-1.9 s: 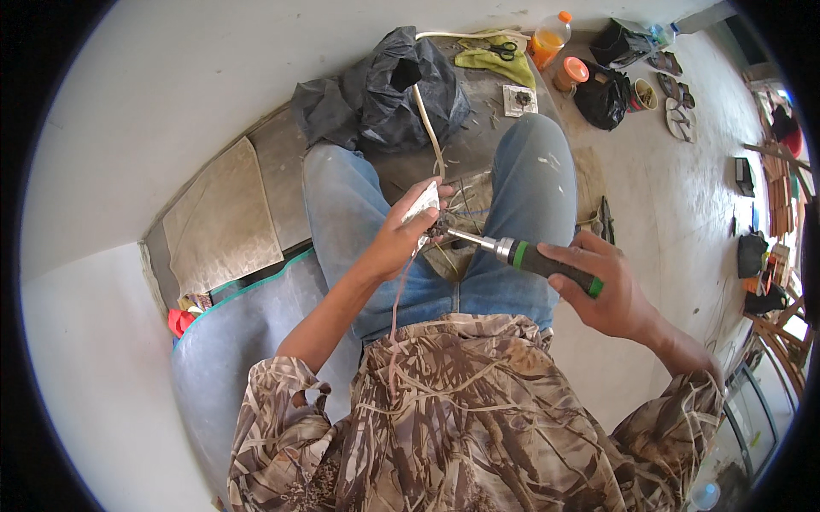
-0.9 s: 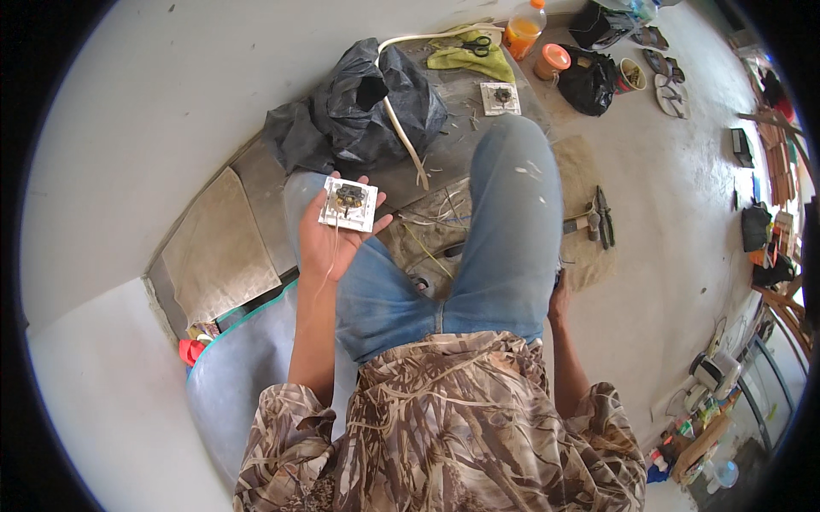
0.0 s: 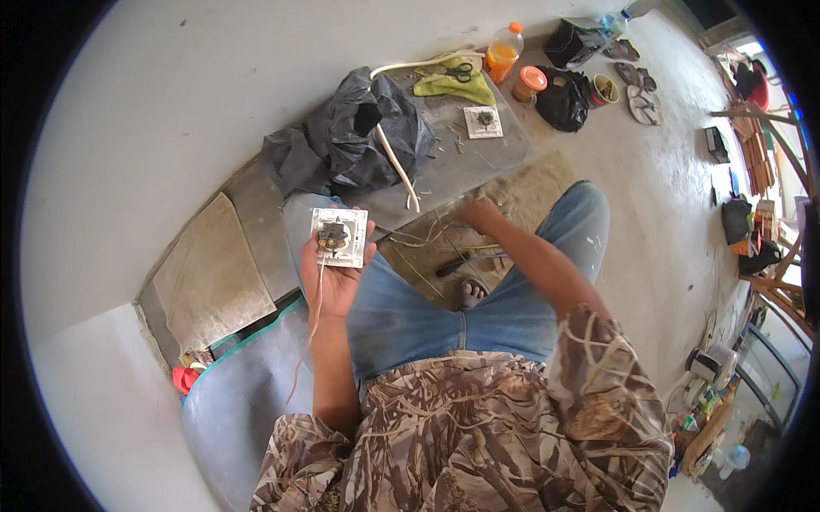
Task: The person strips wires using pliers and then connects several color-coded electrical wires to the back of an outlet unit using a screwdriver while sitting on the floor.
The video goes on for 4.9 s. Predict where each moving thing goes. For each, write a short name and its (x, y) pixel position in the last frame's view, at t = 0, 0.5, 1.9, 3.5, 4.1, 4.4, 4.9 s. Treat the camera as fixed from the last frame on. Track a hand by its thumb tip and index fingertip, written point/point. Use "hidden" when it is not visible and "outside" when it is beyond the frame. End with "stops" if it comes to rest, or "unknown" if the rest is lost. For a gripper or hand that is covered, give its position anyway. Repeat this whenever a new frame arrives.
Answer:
white outlet unit with brown lead: (338, 237) (348, 222) (345, 212) (350, 209) (355, 208) (355, 208) (365, 207)
blue wire: (464, 225) (476, 208) (425, 287) hidden (426, 284) (426, 283) (419, 270)
left hand: (312, 231)/(335, 206) (318, 221)/(339, 188) (315, 218)/(317, 178) (321, 215)/(323, 176) (325, 213)/(338, 176) (325, 214)/(340, 179) (338, 207)/(368, 190)
right hand: (476, 223)/(474, 220) (499, 224)/(501, 220) (431, 302)/(436, 301) unknown

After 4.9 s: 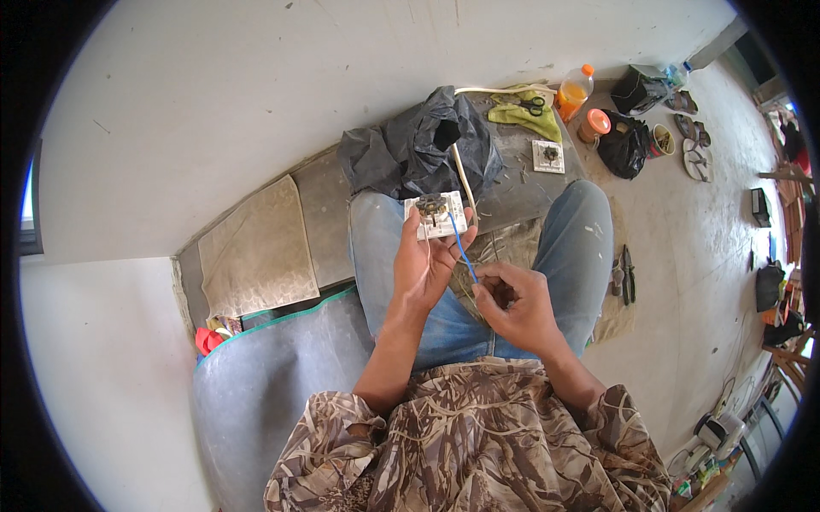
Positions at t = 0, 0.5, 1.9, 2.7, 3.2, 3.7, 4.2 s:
white outlet unit with brown lead: (436, 214) (439, 214) (455, 217) (493, 230) (499, 289) (505, 321) (507, 322)
black and green screwdriver: hidden hidden (586, 323) (586, 323) (593, 317) (581, 315) (563, 317)
blue wire: (475, 279) (480, 277) (467, 290) (455, 290) (450, 336) (437, 345) (437, 348)
left hand: (411, 208)/(441, 199) (417, 209)/(446, 198) (436, 214)/(460, 207) (479, 215)/(490, 231) (496, 271)/(501, 291) (510, 303)/(510, 324) (515, 304)/(513, 323)
right hand: (478, 292)/(478, 278) (485, 291)/(484, 274) (493, 282)/(497, 278) (588, 320)/(594, 312) (600, 328)/(603, 320) (641, 342)/(654, 311) (628, 319)/(635, 304)

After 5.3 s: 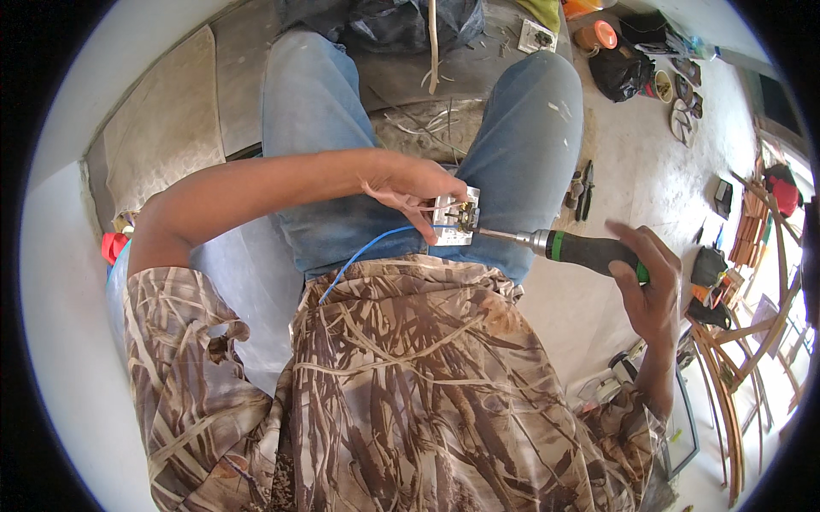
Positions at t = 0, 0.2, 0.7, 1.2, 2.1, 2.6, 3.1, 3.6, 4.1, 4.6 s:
white outlet unit with brown lead: (456, 216) (455, 217) (453, 216) (452, 215) (453, 215) (456, 216) (457, 217) (453, 217) (456, 218) (325, 37)
black and green screwdriver: (566, 247) (561, 250) (560, 265) (556, 274) (546, 278) (556, 291) (564, 294) (583, 291) (623, 292) hidden
blue wire: (369, 244) (368, 244) (365, 246) (368, 242) (370, 243) (372, 241) (371, 245) (369, 248) (388, 247) (317, 112)
left hand: (464, 200)/(460, 221) (463, 199)/(460, 223) (465, 198)/(462, 220) (465, 197)/(461, 219) (464, 200)/(460, 220) (467, 201)/(458, 217) (468, 201)/(460, 216) (464, 203)/(456, 216) (470, 203)/(458, 217) (292, 30)/(336, 31)
right hand: (609, 264)/(617, 222) (606, 281)/(612, 228) (589, 290)/(608, 234) (583, 312)/(590, 248) (580, 307)/(567, 277) (590, 316)/(568, 284) (577, 317)/(558, 275) (575, 307)/(564, 269) (594, 306)/(585, 266) (546, 213)/(553, 208)

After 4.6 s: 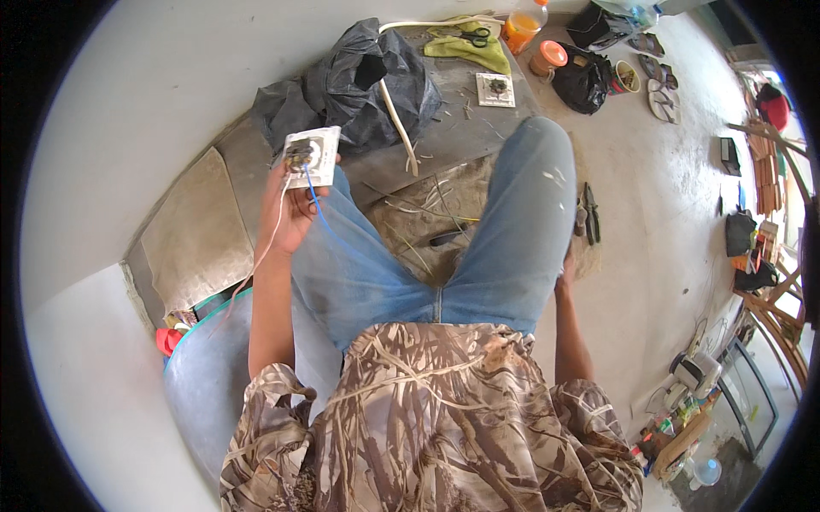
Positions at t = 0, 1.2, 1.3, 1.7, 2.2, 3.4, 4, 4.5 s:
white outlet unit with brown lead: (310, 157) (237, 199) (247, 192) (286, 162) (297, 163) (333, 156) (336, 157) (322, 149)
blue wire: (322, 218) (301, 238) (312, 232) (373, 228) (357, 195) (376, 182) (378, 180) (405, 195)
yellow-green wire: (415, 253) (431, 188) (470, 156) (488, 140) (394, 246) (406, 228) (400, 230) (388, 235)
left hand: (284, 158)/(317, 150) (220, 217)/(236, 185) (230, 208)/(247, 177) (262, 183)/(296, 148) (276, 175)/(309, 149) (306, 159)/(347, 144) (308, 159)/(355, 146) (307, 161)/(341, 141)
right hand: (555, 244)/(561, 237) (437, 152)/(440, 168) (485, 109)/(481, 138) (531, 103)/(504, 129) (395, 271)/(389, 247) (393, 240)/(383, 213) (384, 237)/(381, 215) (396, 259)/(385, 237)

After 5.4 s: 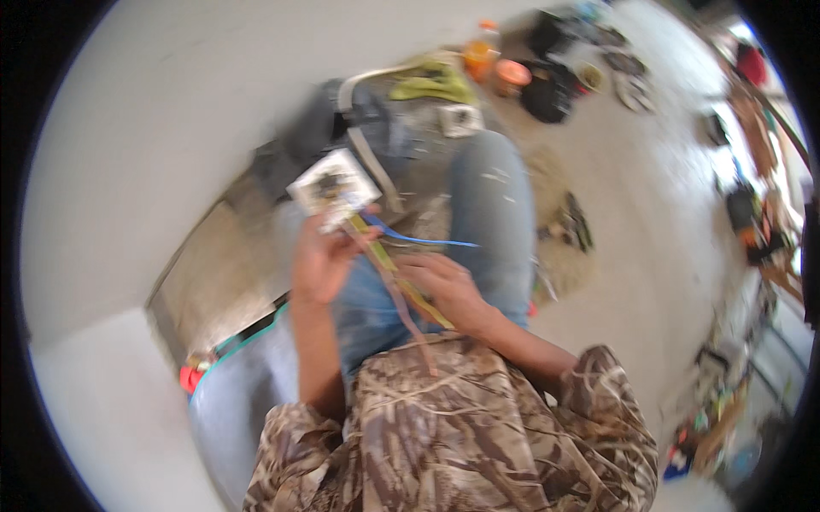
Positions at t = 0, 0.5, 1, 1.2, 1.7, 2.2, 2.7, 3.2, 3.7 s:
white outlet unit with brown lead: (333, 189) (324, 193) (335, 201) (340, 190) (459, 251) (469, 252) stops
black and green screwdriver: hidden (535, 267) (533, 269) (535, 266) (559, 248) (559, 255) (534, 254) (528, 255) (512, 260)
blue wire: (413, 239) (387, 256) (388, 271) (370, 266) (415, 303) (420, 307) stops
yellow-green wire: (398, 278) (365, 290) (362, 301) (341, 291) (386, 303) (395, 302) (396, 303) (399, 306) (403, 308)
left hand: (324, 206)/(349, 192) (304, 212)/(330, 202) (321, 217)/(342, 207) (320, 203)/(346, 201) (438, 243)/(447, 266) (452, 246)/(457, 269) stops
right hand: (420, 288)/(411, 270) (546, 281)/(551, 274) (538, 292)/(544, 287) (533, 289)/(546, 283) (564, 272)/(572, 255) (588, 279)/(610, 239) (554, 283)/(573, 241) (550, 296)/(553, 250) (540, 311)/(503, 265)

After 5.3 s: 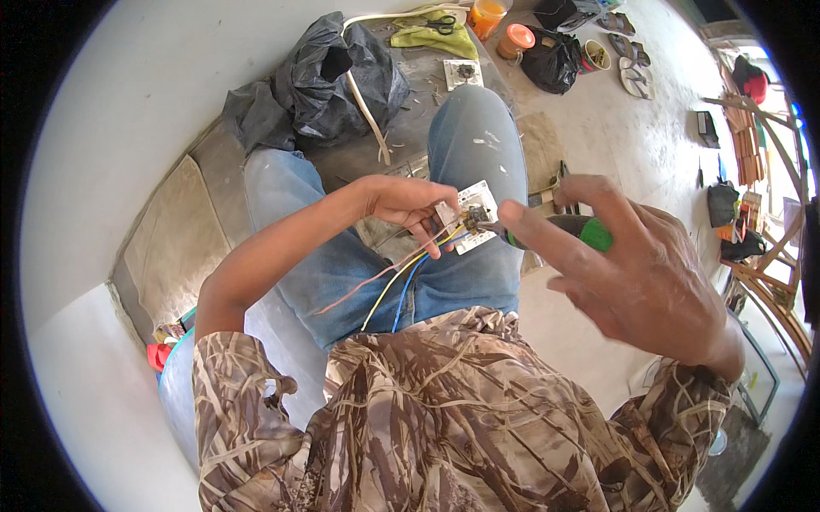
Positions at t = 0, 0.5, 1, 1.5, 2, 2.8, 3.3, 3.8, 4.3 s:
white outlet unit with brown lead: (470, 215) (471, 215) (473, 218) (476, 219) (476, 219) (477, 219) (478, 218) (477, 212) (350, 101)
black and green screwdriver: (545, 230) (533, 249) (538, 246) (558, 236) (554, 242) (542, 247) (539, 244) (556, 232) (597, 161)
blue wire: (411, 276) (412, 275) (412, 277) (414, 277) (413, 278) (413, 279) (411, 279) (401, 288) (398, 157)
yellow-green wire: (397, 274) (400, 274) (403, 276) (403, 276) (404, 276) (406, 277) (407, 277) (401, 277) (381, 190)
left hand: (458, 206)/(461, 230) (463, 205)/(466, 229) (467, 204)/(465, 230) (470, 206)/(470, 231) (470, 208)/(469, 231) (471, 207)/(470, 231) (473, 205)/(470, 228) (473, 199)/(466, 223) (326, 113)/(349, 89)
right hand: (563, 273)/(521, 229) (557, 293)/(512, 249) (585, 281)/(539, 263) (604, 272)/(589, 244) (596, 282)/(586, 264) (560, 284)/(531, 249) (583, 298)/(543, 265) (599, 272)/(569, 245) (644, 230)/(678, 207)

